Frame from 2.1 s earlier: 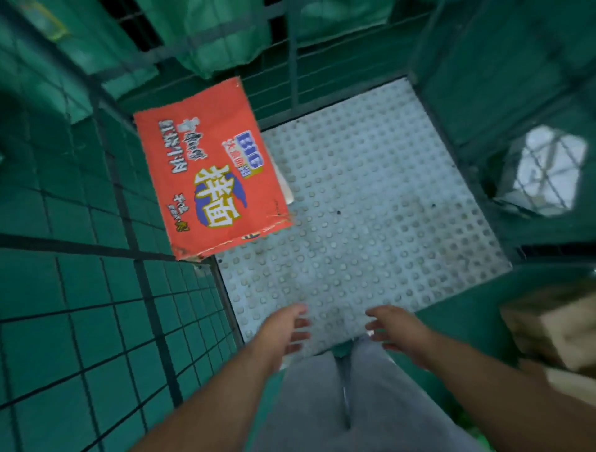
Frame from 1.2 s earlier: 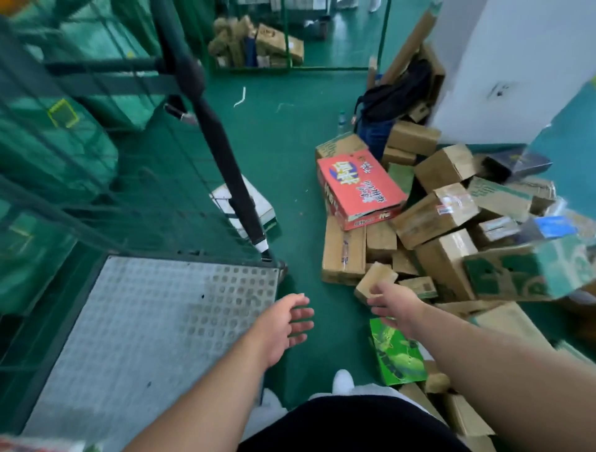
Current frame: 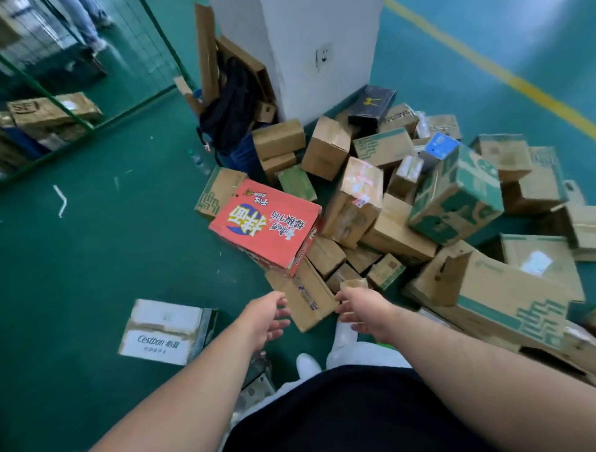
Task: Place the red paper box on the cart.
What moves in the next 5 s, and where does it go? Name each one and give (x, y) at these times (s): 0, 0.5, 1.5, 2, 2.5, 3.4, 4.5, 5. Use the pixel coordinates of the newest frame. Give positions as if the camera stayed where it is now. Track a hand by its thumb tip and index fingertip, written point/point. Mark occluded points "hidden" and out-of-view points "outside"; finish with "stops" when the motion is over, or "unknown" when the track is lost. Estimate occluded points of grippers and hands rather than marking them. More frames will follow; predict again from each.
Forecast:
red noodle box with pepper beef print: (266, 225) (266, 225) (278, 231) (280, 234) (269, 238) (324, 289) outside outside
left hand: (281, 296)/(288, 307) (255, 260)/(263, 267) (280, 253)/(281, 270) (275, 258)/(277, 270) (249, 268)/(253, 274) (273, 303)/(268, 316) outside outside
right hand: (343, 293)/(335, 301) (328, 231)/(325, 238) unknown

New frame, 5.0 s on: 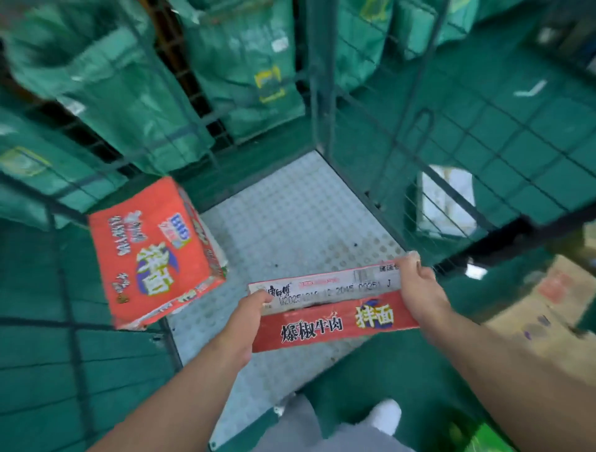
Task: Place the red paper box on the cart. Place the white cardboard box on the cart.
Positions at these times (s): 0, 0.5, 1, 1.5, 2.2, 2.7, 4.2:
red noodle box with pepper beef print: (333, 304) (120, 180) (145, 262) (175, 240) stops
left hand: (275, 298)/(282, 305) (54, 265)/(73, 261) (109, 329)/(123, 323) (139, 329)/(147, 332) (363, 321)/(363, 329) (565, 367)/(555, 369) outside
right hand: (411, 250)/(406, 270) (213, 171)/(212, 179) (209, 266)/(217, 279) (204, 291)/(210, 288) (480, 428)/(464, 422) outside outside

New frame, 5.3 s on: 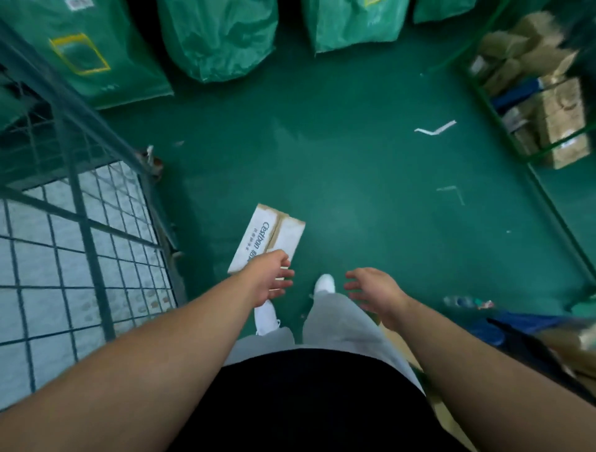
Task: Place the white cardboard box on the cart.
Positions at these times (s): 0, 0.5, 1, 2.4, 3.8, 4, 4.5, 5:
white and green Cestbon box: (267, 240) (267, 240) (267, 240) (307, 442) outside outside outside outside
left hand: (285, 257)/(291, 268) (255, 282)/(263, 281) (271, 288)/(272, 285) outside outside outside outside outside
right hand: (352, 274)/(345, 276) (345, 224)/(347, 229) (307, 228)/(310, 226) (245, 387)/(255, 388) outside outside outside outside

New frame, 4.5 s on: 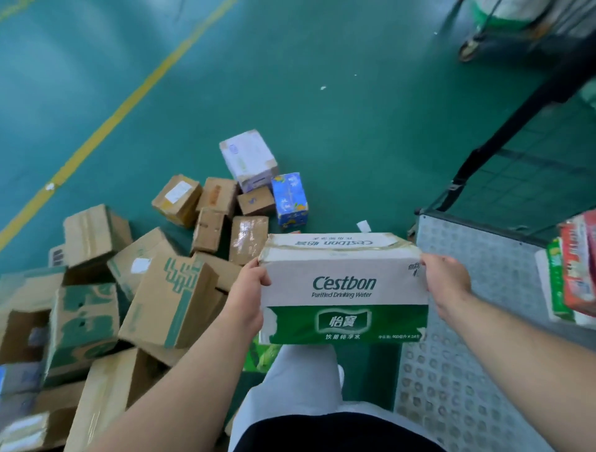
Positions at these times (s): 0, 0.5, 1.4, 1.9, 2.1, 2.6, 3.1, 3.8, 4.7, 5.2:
red noodle box with pepper beef print: (585, 252) (585, 252) (585, 252) (585, 252) (585, 252) (585, 252) (585, 252) (585, 252) outside outside
white and green Cestbon box: (343, 289) (475, 261) outside outside outside outside outside outside outside outside
left hand: (267, 288)/(280, 263) (437, 195)/(453, 195) outside outside outside outside outside outside outside unknown
right hand: (422, 257)/(419, 262) (579, 291)/(560, 301) outside outside outside outside outside outside outside outside

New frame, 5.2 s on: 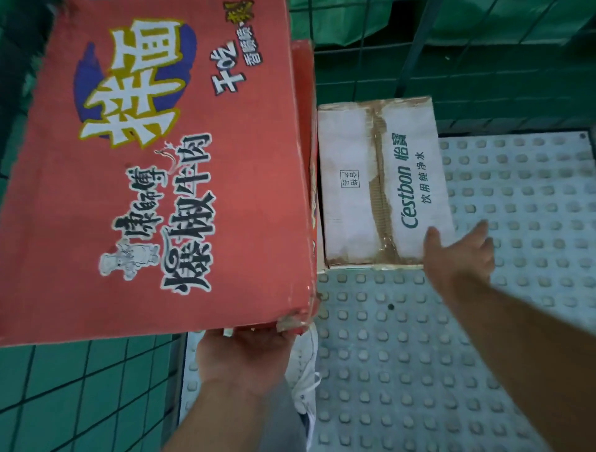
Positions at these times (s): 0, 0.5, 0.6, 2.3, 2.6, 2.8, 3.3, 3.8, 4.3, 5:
red noodle box with pepper beef print: (159, 177) (163, 174) (164, 173) hidden hidden (162, 189) (163, 170) (169, 170) (163, 161) (163, 161)
white and green Cestbon box: (384, 184) (376, 191) (377, 191) hidden hidden (405, 146) (401, 155) stops
right hand: (431, 230)/(479, 227) (431, 246)/(431, 257) (433, 242)/(437, 262) unknown

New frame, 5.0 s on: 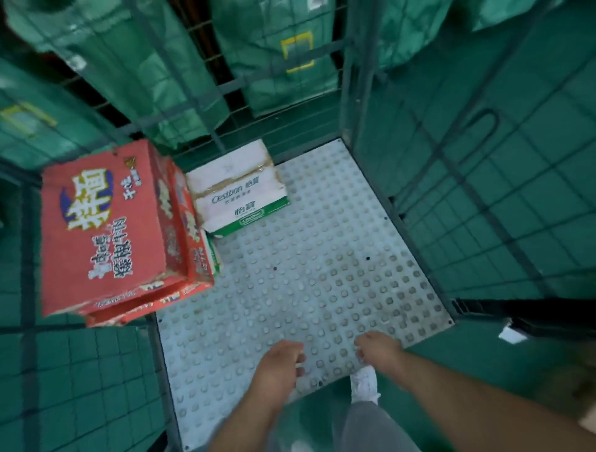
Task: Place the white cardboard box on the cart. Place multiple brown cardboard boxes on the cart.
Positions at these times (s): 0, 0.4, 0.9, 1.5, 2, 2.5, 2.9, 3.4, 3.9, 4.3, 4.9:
left hand: (297, 345)/(304, 350) (280, 382)/(283, 396) outside outside outside outside outside outside outside outside outside
right hand: (360, 342)/(356, 352) (346, 387)/(341, 392) outside outside outside outside outside outside outside outside outside

